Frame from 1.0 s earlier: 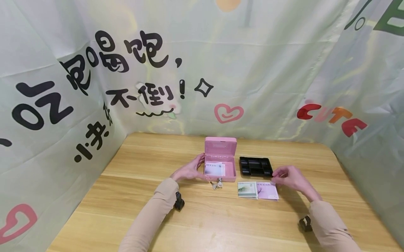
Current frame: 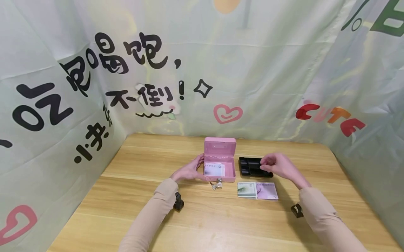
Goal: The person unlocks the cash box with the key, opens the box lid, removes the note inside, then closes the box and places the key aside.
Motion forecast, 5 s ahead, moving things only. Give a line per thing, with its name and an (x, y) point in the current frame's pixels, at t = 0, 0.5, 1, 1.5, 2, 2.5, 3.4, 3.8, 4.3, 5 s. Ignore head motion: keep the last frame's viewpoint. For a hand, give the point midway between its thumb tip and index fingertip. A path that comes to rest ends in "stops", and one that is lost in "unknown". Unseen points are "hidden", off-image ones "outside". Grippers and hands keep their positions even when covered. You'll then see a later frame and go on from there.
pale blue folded banknote: (215, 169) (215, 169) (215, 169) (215, 169) (214, 169) (214, 169) (216, 167) (218, 163) (222, 157) (235, 158)
right hand: (265, 167) (251, 159) (236, 158) (226, 164) (223, 166) (222, 165) (223, 164) (226, 158) (231, 154) (245, 155)

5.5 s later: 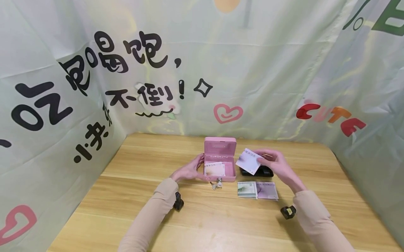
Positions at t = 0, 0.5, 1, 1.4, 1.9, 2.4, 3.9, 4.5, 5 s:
pale blue folded banknote: (249, 161) (262, 167) (276, 172) (283, 175) (289, 180) (291, 185) (288, 190) stops
right hand: (259, 156) (273, 163) (287, 167) (294, 170) (299, 173) (299, 178) (295, 184) stops

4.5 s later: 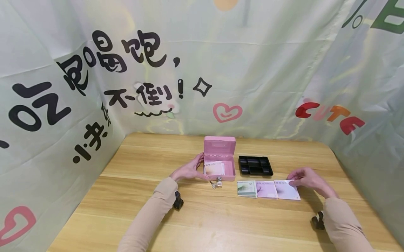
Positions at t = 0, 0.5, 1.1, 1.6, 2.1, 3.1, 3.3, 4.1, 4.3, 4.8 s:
right hand: (295, 183) (294, 183) (293, 176) (286, 173) (277, 171) (256, 169) (252, 168) (240, 160) (237, 159) (231, 157)

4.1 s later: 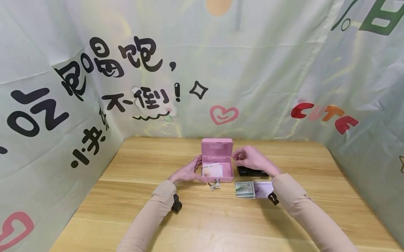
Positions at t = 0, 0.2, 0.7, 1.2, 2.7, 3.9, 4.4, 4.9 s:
right hand: (237, 161) (234, 160) (229, 158) (223, 163) (221, 166) (220, 165) (220, 167) (222, 163)

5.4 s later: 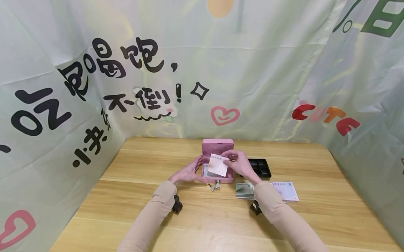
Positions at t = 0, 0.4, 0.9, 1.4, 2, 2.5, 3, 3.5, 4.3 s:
orange-pink folded banknote: (218, 165) (221, 163) (231, 161) (249, 165) (276, 168) (294, 174) (302, 178) (307, 182) (311, 186)
right hand: (226, 160) (232, 158) (241, 158) (260, 162) (290, 165) (308, 170) (316, 173) (321, 176) (322, 180)

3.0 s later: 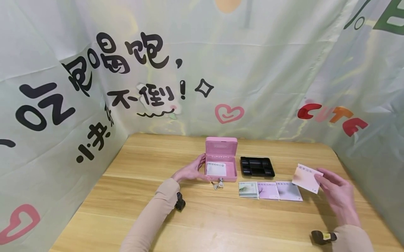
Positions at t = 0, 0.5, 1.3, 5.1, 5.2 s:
orange-pink folded banknote: (307, 178) (312, 182) (315, 187) (313, 192) (313, 192)
right hand: (322, 173) (327, 177) (327, 180) unknown

